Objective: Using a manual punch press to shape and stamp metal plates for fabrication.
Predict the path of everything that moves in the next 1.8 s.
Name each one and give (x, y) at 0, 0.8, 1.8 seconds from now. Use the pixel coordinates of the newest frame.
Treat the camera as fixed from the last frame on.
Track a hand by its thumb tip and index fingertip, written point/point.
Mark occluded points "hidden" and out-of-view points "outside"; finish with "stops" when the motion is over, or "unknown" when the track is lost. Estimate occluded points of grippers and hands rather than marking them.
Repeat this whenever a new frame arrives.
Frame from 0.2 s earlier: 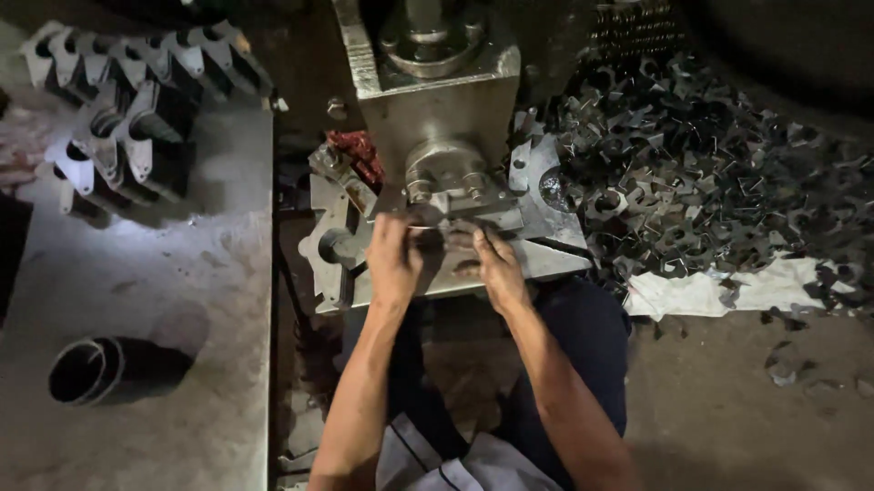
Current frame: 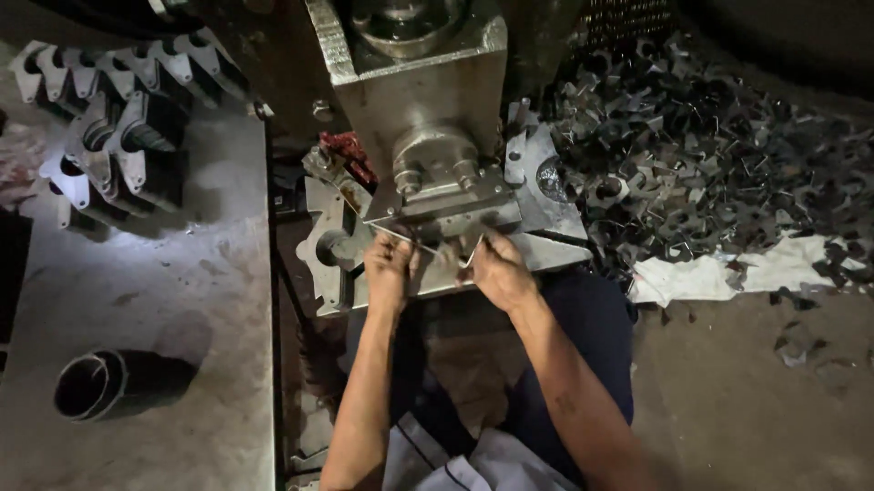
flat metal plate: (406, 239) (429, 243) (422, 241)
left hand: (413, 239)/(412, 243) (429, 251)/(429, 244) (431, 253)/(432, 247)
right hand: (483, 240)/(464, 237) (462, 244)/(445, 236) (465, 221)/(472, 198)

